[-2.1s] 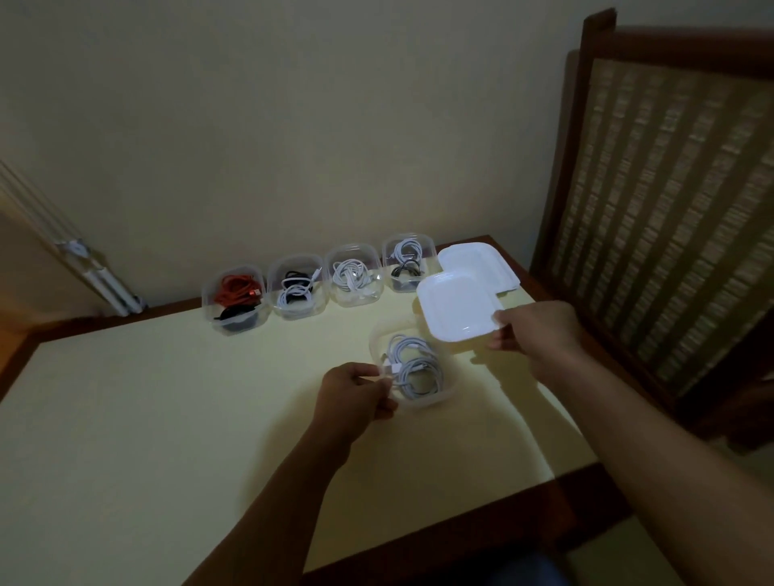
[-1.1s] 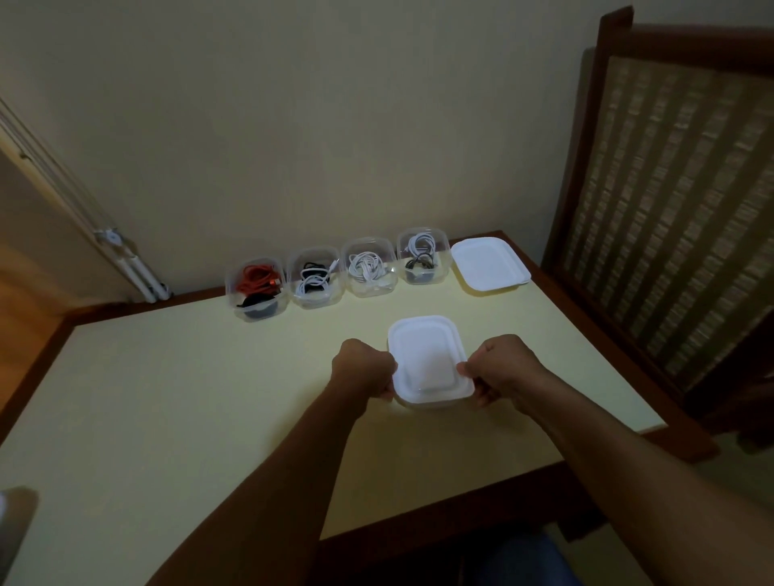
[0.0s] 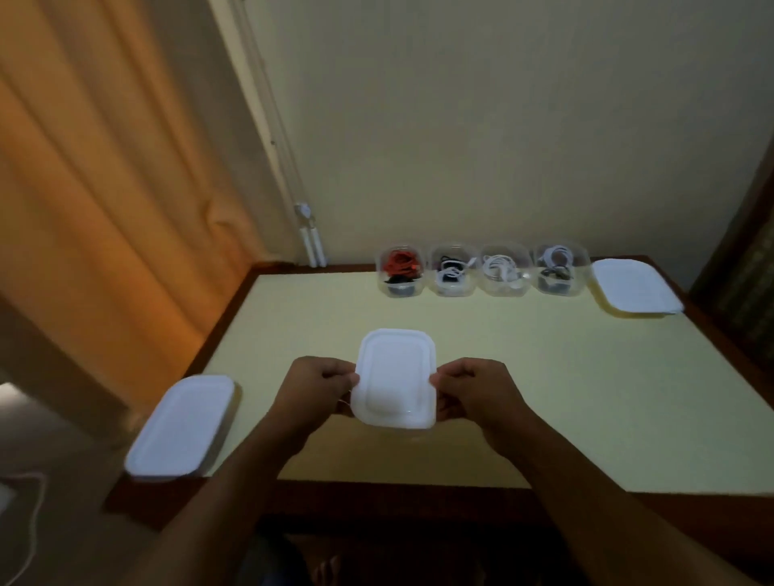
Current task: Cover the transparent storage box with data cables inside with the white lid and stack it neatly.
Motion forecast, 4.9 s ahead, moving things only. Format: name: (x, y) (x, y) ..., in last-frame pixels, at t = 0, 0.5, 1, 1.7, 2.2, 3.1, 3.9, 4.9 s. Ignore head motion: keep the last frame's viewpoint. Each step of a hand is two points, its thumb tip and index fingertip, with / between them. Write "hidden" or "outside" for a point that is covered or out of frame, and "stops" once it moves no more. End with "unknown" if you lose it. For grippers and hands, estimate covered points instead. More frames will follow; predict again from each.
clear box with coiled white cables: (395, 389) (207, 414) (188, 429) (178, 421) stops
white plastic lid: (395, 377) (215, 394) (196, 403) (168, 403) stops
clear box with red and black cables: (402, 271) (402, 271) (402, 271) (402, 271) (402, 271) (401, 268) (399, 339) (390, 379)
left hand: (349, 380)/(362, 380) (131, 410)/(138, 408) (104, 422)/(115, 422) (297, 379)/(288, 341) (492, 347)/(479, 303) (390, 293)/(391, 283) (381, 375)/(383, 356) (417, 401)/(410, 358)
right hand: (435, 382)/(438, 388) (222, 405)/(234, 407) (193, 412)/(199, 414) (349, 375)/(367, 325) (573, 351)/(596, 303) (429, 294)/(429, 273) (430, 371)/(423, 359) (494, 389)/(503, 344)

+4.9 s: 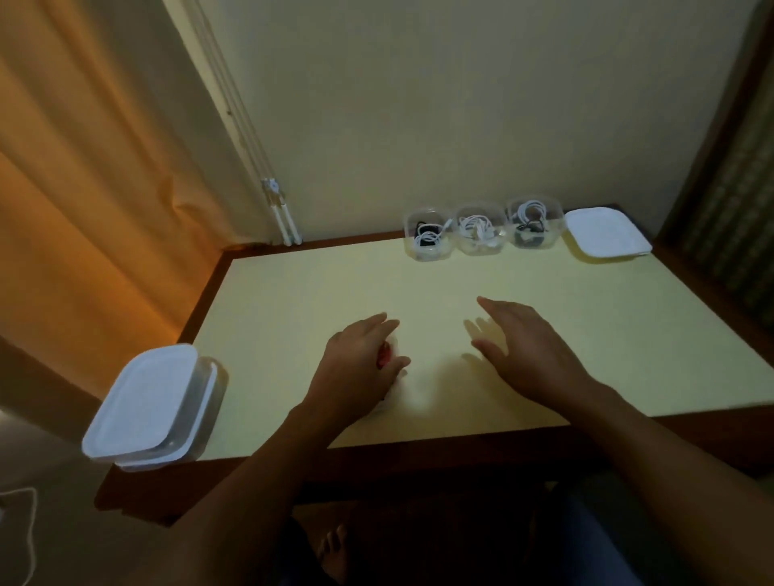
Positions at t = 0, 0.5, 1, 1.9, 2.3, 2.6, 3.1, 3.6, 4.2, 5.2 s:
clear box with red and black cables: (386, 356) (386, 356) (386, 356) (386, 356) (386, 356) (386, 356) (386, 356) (365, 383) (366, 378) (299, 405)
white plastic lid: (606, 232) (606, 232) (606, 230) (587, 259) (513, 288) (431, 327) (365, 348) (366, 361) (366, 363) (301, 392)
left hand: (406, 359)/(394, 319) (535, 278)/(524, 260) (562, 283)/(546, 265) (552, 257)/(540, 254) (466, 265)/(469, 261) (388, 292)/(396, 287) (323, 341)/(325, 336) (320, 365)/(321, 353) (317, 374)/(322, 371) (251, 398)/(259, 396)
right hand: (479, 340)/(484, 296) (628, 264)/(642, 236) (623, 240)/(643, 239) (633, 283)/(632, 281) (576, 291)/(571, 289) (479, 332)/(477, 339) (399, 366)/(403, 379) (402, 362)/(403, 359) (399, 375)/(404, 375) (338, 397)/(339, 396)

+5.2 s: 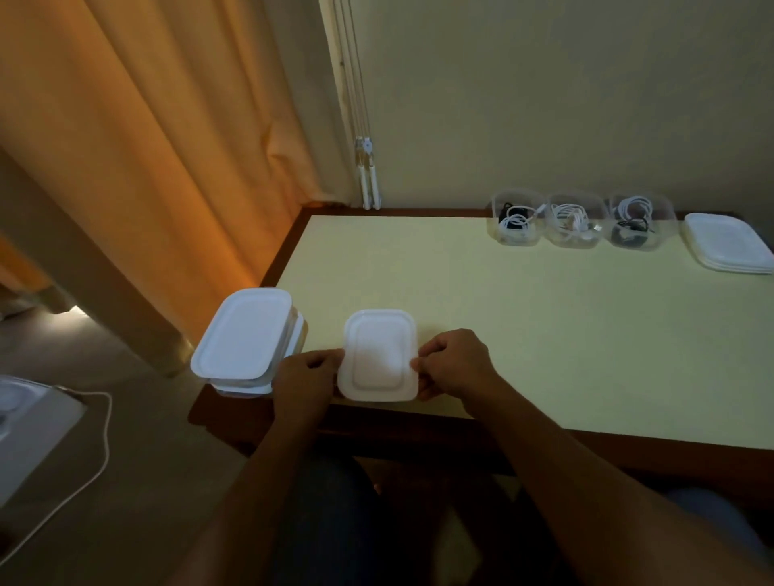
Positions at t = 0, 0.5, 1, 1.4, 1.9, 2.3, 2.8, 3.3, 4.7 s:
clear box with red and black cables: (380, 366) (363, 366) stops
white plastic lid: (380, 354) (364, 353) (351, 353) stops
clear box with black and white cables: (516, 217) (516, 217) (516, 217) (516, 217) (516, 217) (509, 223) (505, 282) (544, 331) hidden
left hand: (338, 351)/(344, 351) (320, 362)/(320, 353) (352, 352)/(343, 340) (455, 290)/(436, 259) (510, 240)/(498, 214) (503, 237)/(502, 238) (498, 290)/(493, 281) (526, 341)/(511, 323) (729, 255)/(707, 245)
right hand: (420, 366)/(422, 365) (399, 366)/(402, 368) (427, 342)/(435, 320) (531, 290)/(554, 246) (536, 248)/(555, 214) (535, 252)/(539, 234) (539, 302)/(539, 306) (589, 354)/(595, 331) outside

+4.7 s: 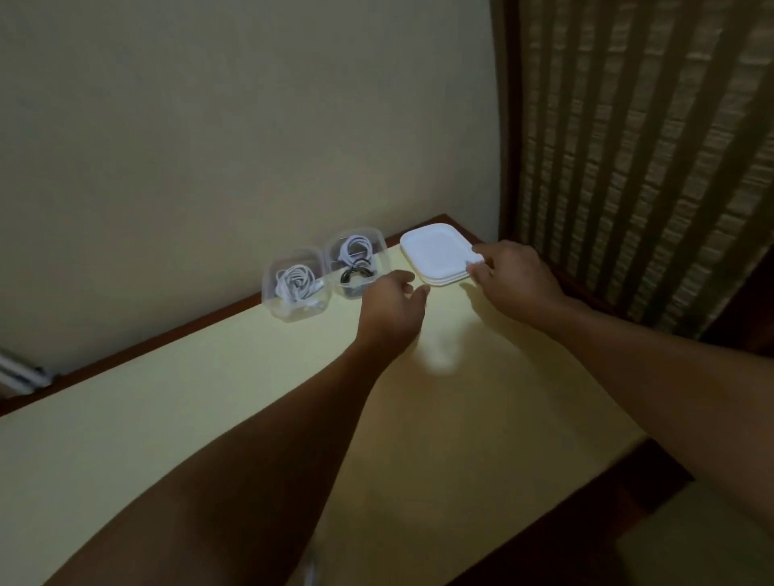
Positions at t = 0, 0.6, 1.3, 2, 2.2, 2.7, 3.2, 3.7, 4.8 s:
clear box with black and white cables: hidden hidden hidden (301, 539) (301, 539) (301, 539) (290, 545) (290, 544) outside
white plastic lid: (438, 251) (442, 252) (439, 244) (331, 371) (296, 431) (273, 508) (279, 509) (283, 511) outside
left hand: (425, 284)/(409, 276) (431, 271)/(423, 278) (415, 284)/(409, 274) (306, 465)/(284, 415) (258, 560)/(235, 544) outside outside (195, 581)/(195, 584) outside
right hand: (471, 262)/(474, 256) (476, 265)/(475, 263) (471, 265)/(483, 255) (368, 448)/(384, 413) (334, 523)/(357, 509) (322, 550)/(332, 569) (328, 567)/(341, 567) (326, 569)/(337, 581) outside

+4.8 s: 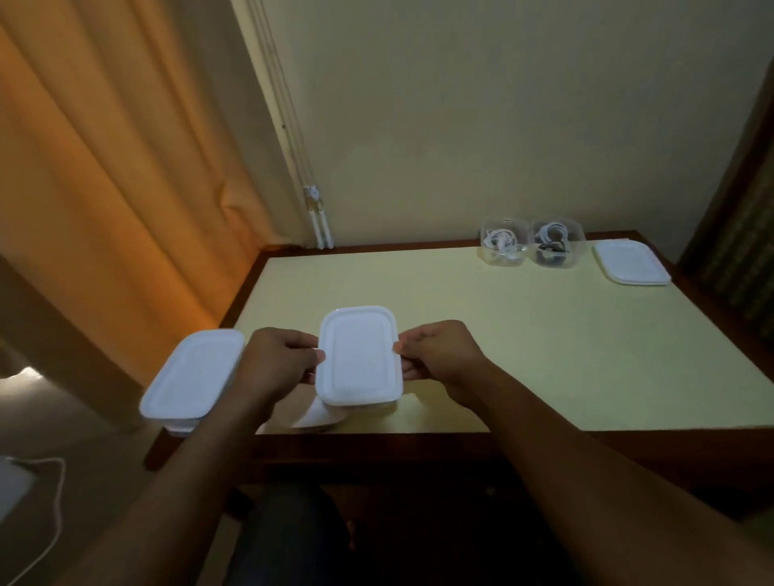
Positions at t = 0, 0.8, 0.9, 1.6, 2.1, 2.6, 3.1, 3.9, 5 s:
clear box with black and white cables: (359, 371) (299, 389) (296, 389) (283, 383) stops
white plastic lid: (359, 355) (300, 367) (298, 368) (275, 364) stops
clear box with bundled white cables: (503, 242) (503, 242) (503, 242) (503, 242) (503, 242) (503, 242) (493, 269) (450, 371) hidden
left hand: (317, 356)/(321, 346) (252, 367)/(252, 357) (248, 368)/(250, 359) (407, 338)/(394, 294) (508, 287)/(496, 252) (487, 262)/(488, 244) (480, 282)/(481, 280) (426, 397)/(418, 374) (542, 335)/(536, 286)
right hand: (403, 352)/(401, 354) (325, 361)/(324, 363) (323, 360)/(323, 362) (457, 332)/(474, 286) (550, 296)/(568, 255) (520, 268)/(525, 244) (521, 284)/(515, 283) (483, 400)/(477, 389) (611, 332)/(631, 289)

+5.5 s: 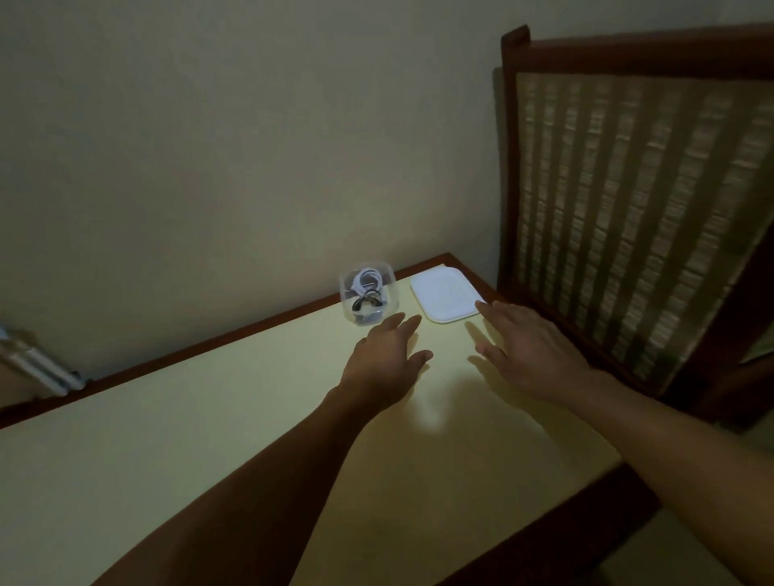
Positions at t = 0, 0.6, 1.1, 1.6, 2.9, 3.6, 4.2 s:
white plastic lid: (446, 294) (447, 292) (447, 292) (451, 293) (208, 563) outside outside
left hand: (430, 349)/(416, 310) (430, 320)/(434, 312) (430, 307)/(431, 306) (430, 320)/(429, 307) outside outside outside
right hand: (478, 340)/(481, 297) (475, 310)/(471, 302) (476, 304)/(471, 298) (485, 306)/(480, 298) outside/(281, 549) outside outside

